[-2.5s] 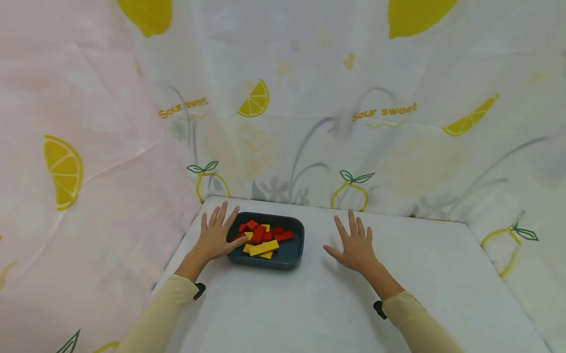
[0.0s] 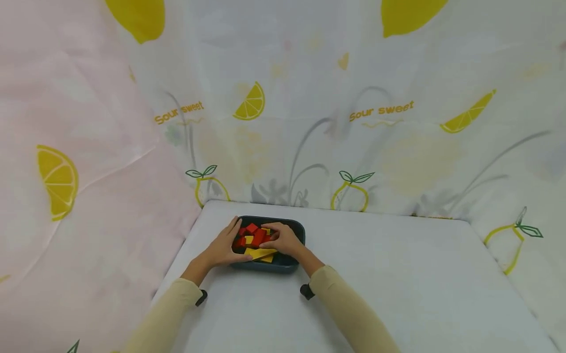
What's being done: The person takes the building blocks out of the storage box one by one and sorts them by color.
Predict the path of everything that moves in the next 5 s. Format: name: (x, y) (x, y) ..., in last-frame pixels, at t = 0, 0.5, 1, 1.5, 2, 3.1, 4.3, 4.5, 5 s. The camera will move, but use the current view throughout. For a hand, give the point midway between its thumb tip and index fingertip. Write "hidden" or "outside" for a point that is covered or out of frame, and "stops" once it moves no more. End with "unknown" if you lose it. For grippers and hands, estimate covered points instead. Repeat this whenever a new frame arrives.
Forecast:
red rectangular block: (258, 237) (258, 238) (256, 239) (257, 240) (255, 242) (254, 239) (322, 227) (321, 230) (319, 234)
right hand: (254, 237) (252, 240) (251, 241) (253, 241) (252, 244) (252, 241) (320, 230) (318, 234) (318, 236)

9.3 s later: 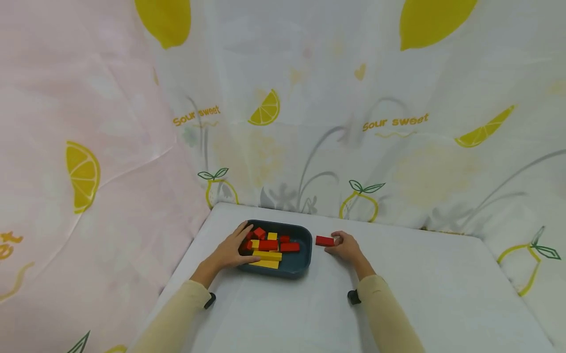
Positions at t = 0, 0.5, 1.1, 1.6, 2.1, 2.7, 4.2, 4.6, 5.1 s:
right hand: (325, 244) (325, 240) (320, 222) (268, 235) (260, 245) (260, 247) stops

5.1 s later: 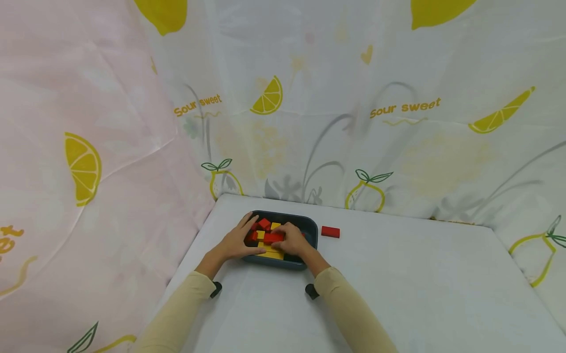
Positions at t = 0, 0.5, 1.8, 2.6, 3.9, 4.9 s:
red rectangular block: (273, 237) (274, 237) (273, 237) (273, 236) (324, 210) (351, 234)
right hand: (266, 241) (266, 239) (265, 241) (266, 239) (319, 212) (345, 238)

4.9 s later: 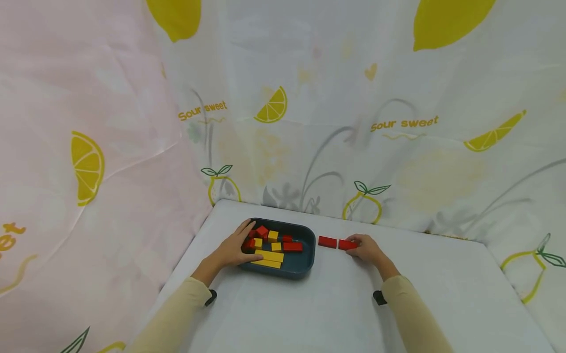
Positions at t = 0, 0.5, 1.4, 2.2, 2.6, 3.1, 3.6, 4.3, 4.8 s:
right hand: (342, 248) (342, 247) (340, 247) (338, 247) (337, 247) (337, 247) (338, 246) (309, 224) (272, 239)

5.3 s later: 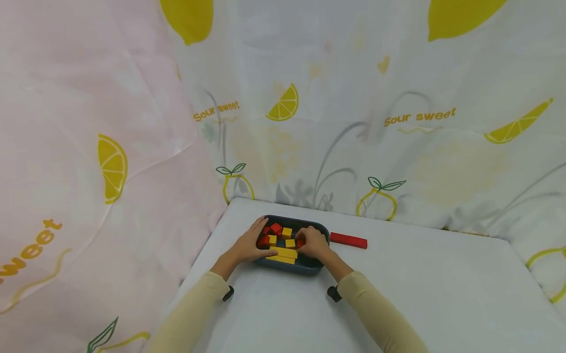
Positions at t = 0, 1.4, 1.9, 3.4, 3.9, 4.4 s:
right hand: (291, 246) (297, 249) (296, 249) (291, 239) (291, 238) (297, 235)

